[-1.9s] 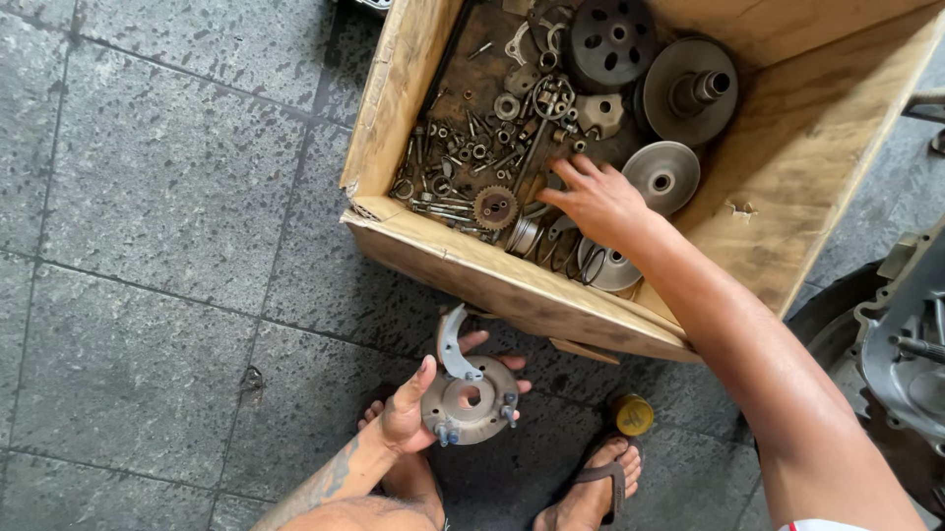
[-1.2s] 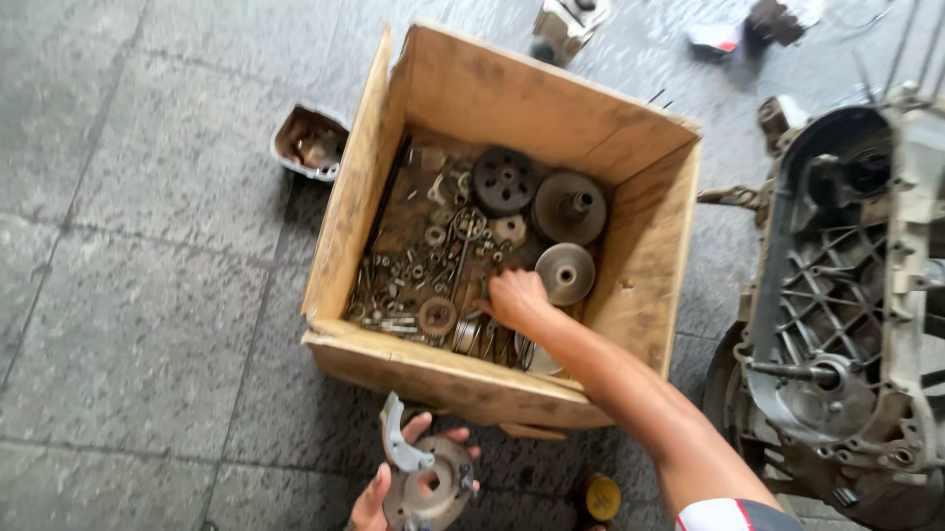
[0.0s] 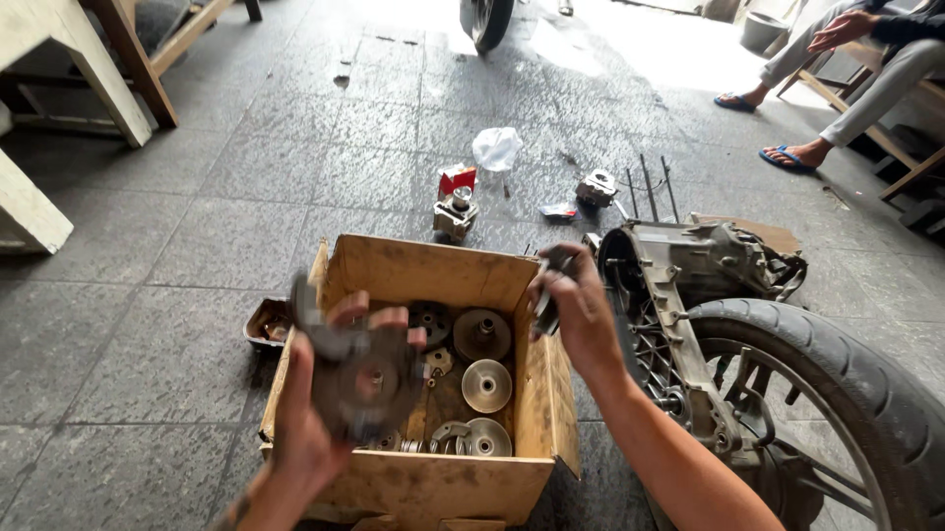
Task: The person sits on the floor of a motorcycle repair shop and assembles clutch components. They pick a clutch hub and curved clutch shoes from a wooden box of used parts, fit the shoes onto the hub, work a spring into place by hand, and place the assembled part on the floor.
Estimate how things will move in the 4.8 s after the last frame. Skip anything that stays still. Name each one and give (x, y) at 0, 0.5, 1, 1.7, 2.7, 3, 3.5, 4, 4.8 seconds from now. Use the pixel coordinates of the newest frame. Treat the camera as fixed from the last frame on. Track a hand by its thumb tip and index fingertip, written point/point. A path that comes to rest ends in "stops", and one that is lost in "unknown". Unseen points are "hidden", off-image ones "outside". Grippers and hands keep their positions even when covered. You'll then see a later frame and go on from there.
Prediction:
round clutch hub plate with one shoe attached: (369, 383) (370, 227) (360, 248) (343, 260) (333, 268) (339, 270) (341, 270) (456, 319) (490, 365)
curved grey clutch shoe: (552, 291) (733, 298) (826, 309) (794, 310) outside outside outside (591, 352) (572, 378)
left hand: (295, 340)/(364, 301) (232, 198)/(304, 137) (198, 237)/(287, 160) (174, 250)/(271, 169) (147, 270)/(253, 178) (157, 269)/(263, 179) (165, 263)/(266, 180) (382, 257)/(462, 221) (437, 380)/(522, 299)
right hand: (554, 276)/(548, 259) (743, 276)/(737, 260) (857, 294)/(817, 283) (820, 301)/(786, 285) outside outside outside (590, 349)/(590, 310) (586, 387)/(587, 348)

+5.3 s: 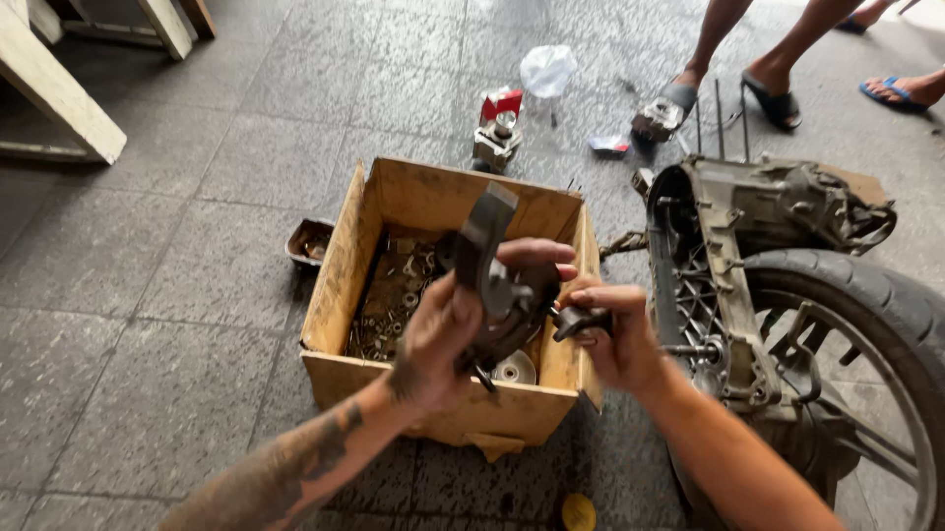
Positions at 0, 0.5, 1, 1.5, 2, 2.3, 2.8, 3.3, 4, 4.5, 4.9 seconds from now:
round clutch hub plate with one shoe attached: (512, 310) (401, 356) (390, 417) (377, 415) (376, 401) (401, 409) (431, 422) (416, 413) (412, 401) (402, 388) (398, 392)
curved grey clutch shoe: (582, 320) (483, 360) (469, 413) (457, 418) (461, 401) (479, 419) (490, 430) (500, 420) (488, 423) (469, 400) (466, 407)
left hand: (466, 300)/(549, 251) (350, 327)/(408, 297) (353, 381)/(399, 366) (338, 383)/(389, 362) (334, 404)/(378, 355) (379, 414)/(417, 371) (409, 436)/(446, 405) (401, 451)/(415, 401) (378, 436)/(419, 389) (346, 363)/(374, 323) (351, 384)/(387, 340)
right hand: (577, 331)/(581, 294) (489, 366)/(480, 358) (479, 428)/(469, 398) (456, 436)/(456, 413) (440, 412)/(443, 408) (471, 443)/(474, 402) (499, 451)/(504, 408) (525, 415)/(487, 417) (518, 409)/(479, 427) (484, 384)/(466, 420) (475, 388)/(461, 408)

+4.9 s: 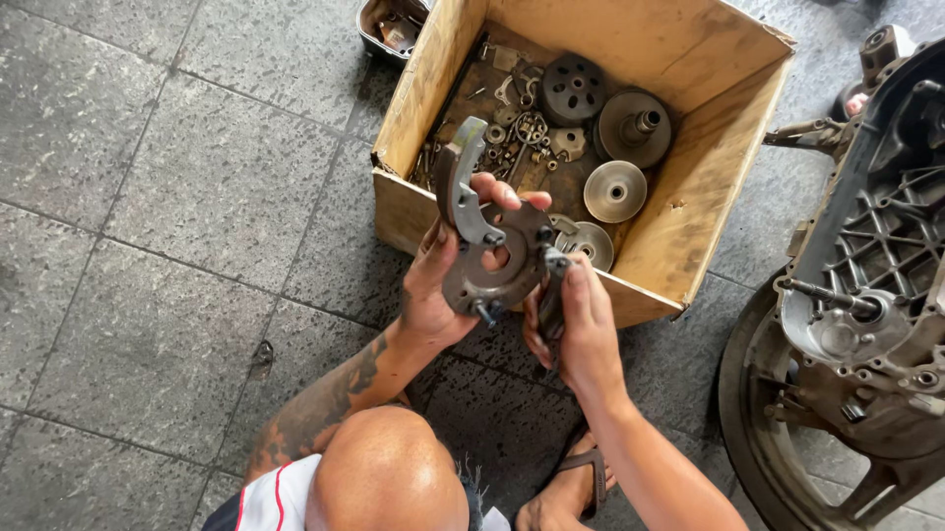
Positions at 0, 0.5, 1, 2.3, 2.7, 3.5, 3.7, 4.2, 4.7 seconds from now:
round clutch hub plate with one shoe attached: (496, 258) (506, 272) (494, 276) (507, 268) (513, 285) (500, 272) (535, 282) (564, 300) (497, 267)
curved grey clutch shoe: (554, 288) (560, 287) (556, 289) (579, 275) (562, 288) (581, 276) (598, 286) (598, 276) (597, 267)
left hand: (444, 235)/(494, 187) (508, 295)/(529, 257) (450, 275)/(503, 231) (458, 277)/(510, 233) (505, 303)/(540, 265) (476, 250)/(538, 220) (515, 299)/(567, 250) (547, 322)/(596, 281) (487, 266)/(551, 230)
right hand: (574, 271)/(545, 284) (590, 296)/(546, 271) (566, 293)/(545, 280) (577, 293)/(562, 275) (593, 309)/(559, 249) (582, 309)/(571, 238) (590, 300)/(584, 245) (603, 330)/(593, 282) (589, 310)/(587, 250)

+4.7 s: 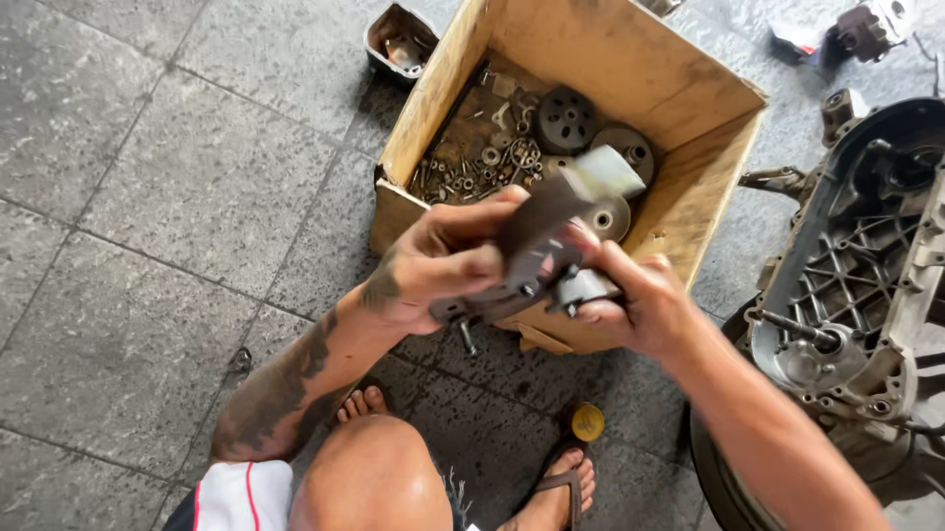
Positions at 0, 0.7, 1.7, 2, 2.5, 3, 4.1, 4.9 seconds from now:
round clutch hub plate with one shoe attached: (509, 280) (551, 322) (441, 311) (416, 346) (418, 344) (402, 315) (410, 279) (456, 298)
curved grey clutch shoe: (586, 289) hidden (474, 294) (437, 319) (432, 308) (418, 253) (412, 213) (475, 223)
curved grey clutch shoe: (543, 244) (543, 244) (543, 244) (543, 244) (543, 244) (543, 244) (570, 273) (526, 320)
left hand: (502, 278)/(562, 248) (551, 368)/(598, 308) (318, 262)/(400, 231) (371, 305)/(442, 291) (377, 316)/(433, 293) (337, 268)/(406, 250) (341, 244)/(436, 234) (390, 259)/(479, 235)
right hand: (578, 330)/(576, 272) (609, 318)/(565, 291) (483, 290)/(473, 302) (442, 331)/(445, 297) (445, 327)/(440, 288) (432, 259)/(420, 218) (554, 292)/(560, 254) (539, 324)/(540, 303)

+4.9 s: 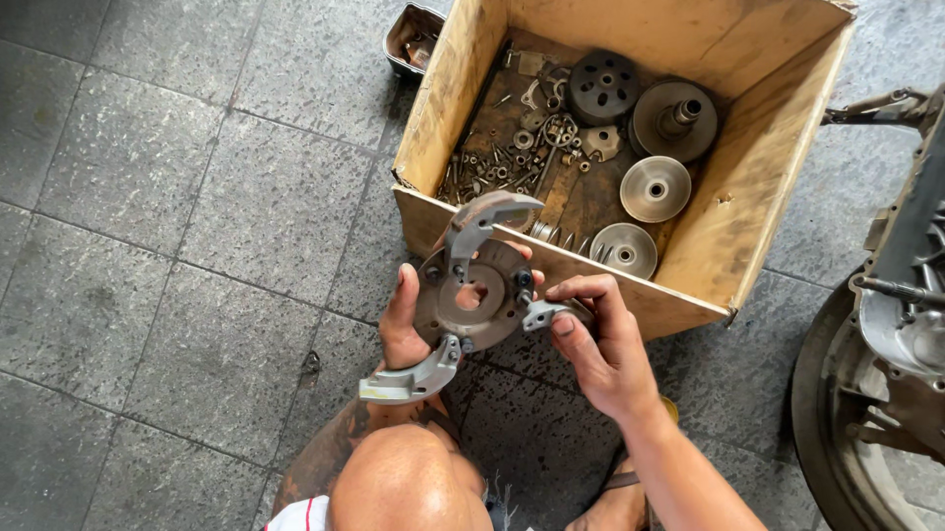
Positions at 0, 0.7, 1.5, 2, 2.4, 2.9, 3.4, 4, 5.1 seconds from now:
round clutch hub plate with one shoe attached: (470, 296) (473, 293) (476, 293) (485, 293) (496, 304) (490, 304) (494, 313) (492, 306) (470, 293)
curved grey clutch shoe: (481, 217) (485, 221) (511, 242) (502, 234) (550, 263) (512, 247) (540, 270) (517, 254) (503, 233)
left hand: (393, 264)/(492, 228) (424, 285)/(487, 216) (436, 284)/(493, 234) (443, 310)/(500, 236) (457, 322)/(513, 249) (445, 339)/(477, 251) (471, 365)/(509, 271) (446, 342)/(478, 260) (430, 306)/(502, 255)
right hand: (569, 315)/(571, 292) (552, 297)/(553, 280) (558, 322)/(568, 286) (552, 320)/(571, 282) (569, 334)/(585, 293) (570, 324)/(581, 280) (598, 330)/(594, 286) (575, 328)/(564, 299) (537, 327)/(555, 314)

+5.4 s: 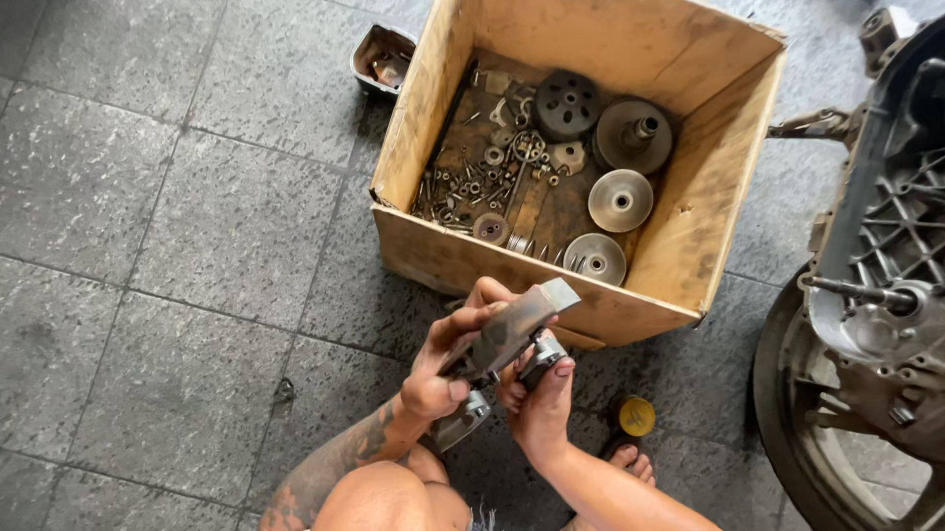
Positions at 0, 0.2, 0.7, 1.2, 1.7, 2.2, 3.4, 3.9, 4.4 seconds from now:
round clutch hub plate with one shoe attached: (487, 354) (483, 332) (480, 350) (470, 329) (489, 368) (527, 374) (424, 296) (436, 300) (439, 291)
curved grey clutch shoe: (521, 320) (518, 298) (530, 324) (493, 290) (530, 343) (569, 339) (419, 245) (425, 248) (412, 229)
curved grey clutch shoe: (540, 358) (562, 329) (571, 341) (548, 335) (568, 355) (563, 382) (510, 306) (521, 310) (518, 287)
left hand: (455, 385)/(486, 303) (432, 369)/(475, 293) (439, 394)/(493, 325) (406, 369)/(449, 286) (460, 410)/(519, 342) (493, 409)/(532, 327) (432, 298)/(456, 267) (447, 297)/(464, 266) (447, 291)/(457, 238)
right hand: (561, 355)/(516, 355) (562, 353)/(564, 314) (584, 373)/(553, 312) (547, 375)/(549, 342) (581, 375)/(542, 335) (581, 382)/(528, 319) (515, 345)/(528, 330) (527, 342)/(536, 330) (523, 301)/(522, 318)

